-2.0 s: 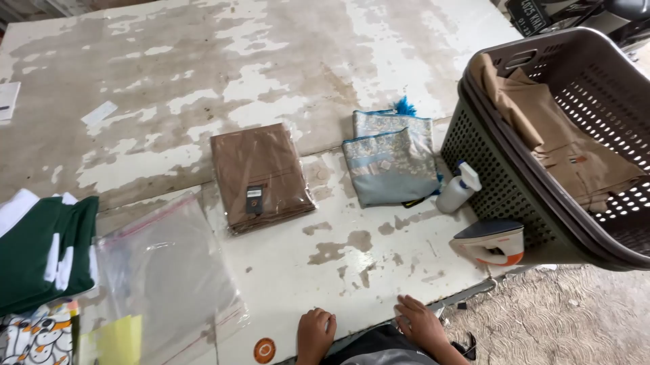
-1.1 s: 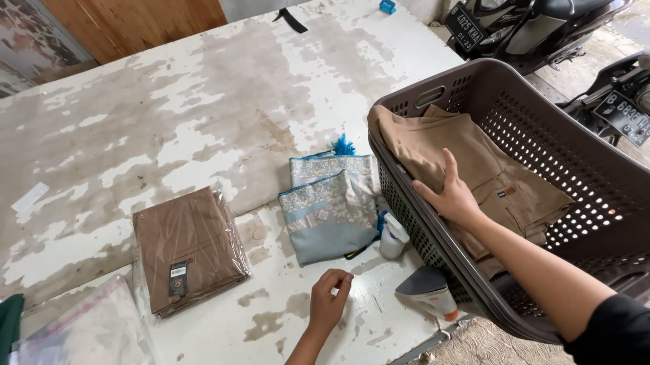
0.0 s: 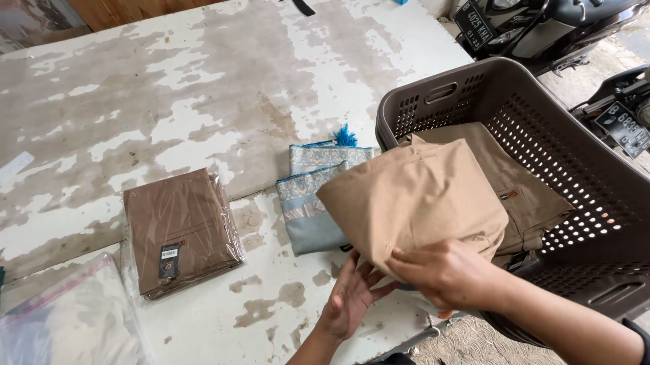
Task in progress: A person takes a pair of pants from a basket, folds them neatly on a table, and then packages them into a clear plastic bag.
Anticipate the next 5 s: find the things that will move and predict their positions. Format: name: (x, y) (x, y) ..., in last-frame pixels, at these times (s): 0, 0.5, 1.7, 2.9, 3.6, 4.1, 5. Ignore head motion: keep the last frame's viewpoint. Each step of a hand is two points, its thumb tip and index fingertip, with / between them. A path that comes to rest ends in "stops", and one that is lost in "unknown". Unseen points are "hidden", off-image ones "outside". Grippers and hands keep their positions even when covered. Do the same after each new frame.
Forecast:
brown pants: (416, 208) (424, 241) (383, 240) (224, 329) outside (213, 352) outside
left hand: (339, 301)/(368, 243) (377, 264)/(376, 249) (303, 285)/(288, 259) outside (184, 349)/(177, 331) (139, 363)/(131, 358) outside
right hand: (407, 275)/(388, 264) (476, 159)/(511, 131) (427, 208)/(442, 184) (286, 342)/(267, 323) outside/(176, 339) (271, 349)/(285, 327) outside

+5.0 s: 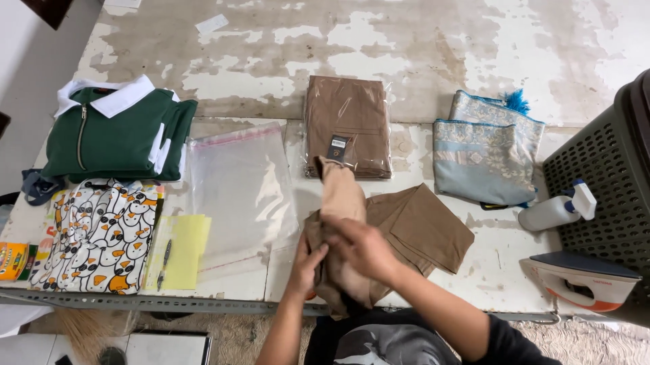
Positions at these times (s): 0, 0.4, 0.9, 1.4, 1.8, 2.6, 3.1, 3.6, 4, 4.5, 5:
brown pants: (371, 241) (344, 250) (292, 260) (309, 265) (310, 243) (311, 245) (303, 245) (305, 240) (303, 243) stops
left hand: (333, 241)/(326, 218) (258, 258)/(254, 264) (150, 290)/(150, 274) (101, 281)/(106, 263) (171, 265)/(162, 269) (184, 279)/(178, 283) (155, 253)/(157, 253) (152, 249)/(153, 256) (184, 259)/(176, 267) (198, 269)/(187, 289) (227, 283)/(221, 286)
right hand: (330, 237)/(323, 216) (381, 252)/(399, 211) (455, 241)/(445, 230) (558, 258)/(561, 252) (463, 280)/(482, 272) (411, 296)/(404, 276) (409, 296)/(409, 275) (420, 295)/(413, 276) (432, 289)/(427, 279) (483, 306)/(494, 318) (497, 299)/(501, 305)

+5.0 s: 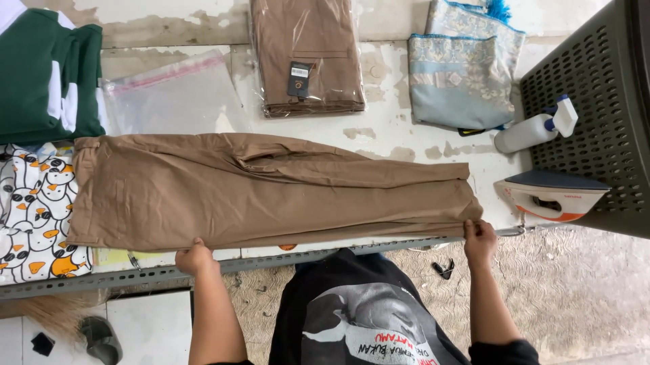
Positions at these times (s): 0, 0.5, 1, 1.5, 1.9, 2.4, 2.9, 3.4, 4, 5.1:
brown pants: (269, 193) (280, 190) (280, 190) (285, 190) (275, 192) (288, 193) (286, 190) (284, 184) (274, 190) (273, 188)
left hand: (196, 241)/(190, 244) (312, 242)/(298, 218) (300, 240)/(285, 220) (301, 217)/(305, 212) (299, 224)/(298, 214) (283, 195)/(280, 174) (283, 152)/(276, 135) (326, 223)/(320, 190) (246, 219)/(249, 205) (243, 244)/(256, 215)
right hand: (469, 219)/(472, 223) (471, 201)/(477, 201) (465, 226)/(467, 225) (501, 200)/(495, 199) (485, 217)/(476, 218) (446, 199)/(456, 179) (447, 184)/(454, 194) (413, 232)/(417, 208) (441, 194)/(444, 197) (462, 236)/(442, 222)

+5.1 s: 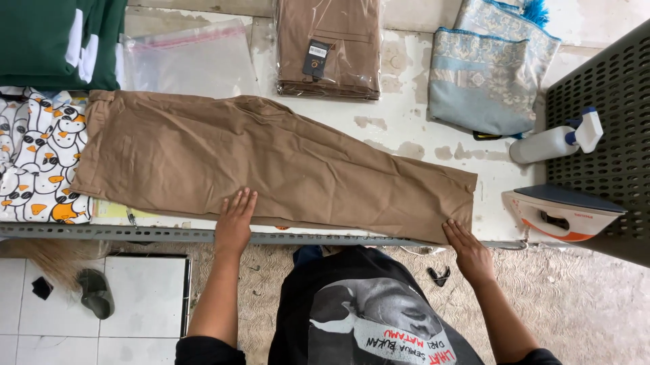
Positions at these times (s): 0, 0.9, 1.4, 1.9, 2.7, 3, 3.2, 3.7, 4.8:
brown pants: (276, 167) (281, 168) (295, 172) (307, 174) (287, 178) (285, 173) (288, 170) (291, 171) (276, 176)
left hand: (240, 219)/(256, 193) (348, 237)/(357, 223) (376, 213)/(366, 187) (380, 219)/(369, 189) (284, 117)/(291, 117) (274, 99)/(280, 98) (275, 96)/(282, 86) (248, 121)/(258, 115) (169, 134)/(180, 123)
right hand: (461, 242)/(443, 225) (456, 227)/(463, 223) (461, 241)/(470, 238) (447, 195)/(463, 171) (449, 187)/(453, 172) (457, 177)/(460, 180) (463, 172)/(461, 180) (429, 172)/(435, 150) (342, 156)/(328, 141)

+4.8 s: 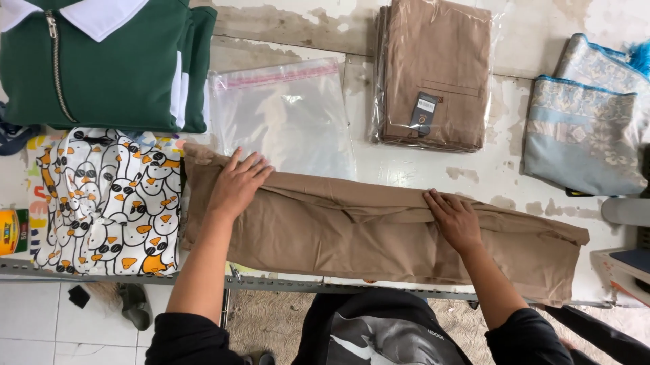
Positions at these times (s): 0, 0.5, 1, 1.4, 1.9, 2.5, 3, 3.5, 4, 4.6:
brown pants: (371, 231) (377, 230) (369, 232) (376, 233) (369, 231) (380, 234) (386, 238) (379, 237) (375, 234) (377, 232)
left hand: (260, 182)/(269, 169) (254, 192)/(263, 149) (375, 227)/(386, 207) (381, 227)/(386, 202) (383, 201)/(389, 191) (398, 233)/(401, 205) (377, 225)/(366, 199) (373, 229)/(373, 206) (416, 291)/(425, 271) (415, 286)/(416, 266)
right hand: (435, 209)/(423, 194) (496, 222)/(507, 204) (543, 250)/(556, 243) (566, 252)/(583, 250) (542, 238)/(540, 233) (554, 229)/(549, 222) (574, 251)/(571, 249) (601, 228)/(589, 231) (522, 297)/(531, 268) (581, 276)/(564, 267)

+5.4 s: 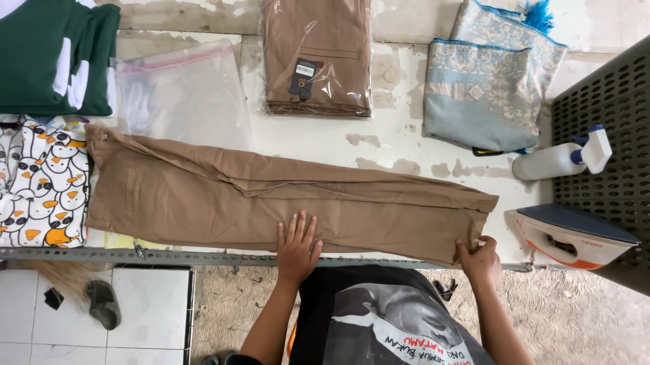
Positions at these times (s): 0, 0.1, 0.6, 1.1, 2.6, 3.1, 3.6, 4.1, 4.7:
brown pants: (284, 203) (284, 204) (285, 201) (289, 204) (218, 198) (243, 195) stops
left hand: (320, 240)/(316, 217) (320, 241)/(315, 217) (296, 194)/(288, 173) (281, 186)/(283, 171) (268, 180)/(306, 211) (278, 189)/(277, 177) (263, 175)/(264, 169) (238, 170)/(229, 164) (276, 167)/(273, 163)
right hand: (455, 242)/(481, 240) (462, 245)/(482, 237) (455, 209)/(465, 191) (466, 208)/(483, 199) (221, 251)/(226, 220) (320, 248)/(325, 234) (302, 249)/(300, 235) (328, 225)/(347, 202) (342, 180)/(343, 180)

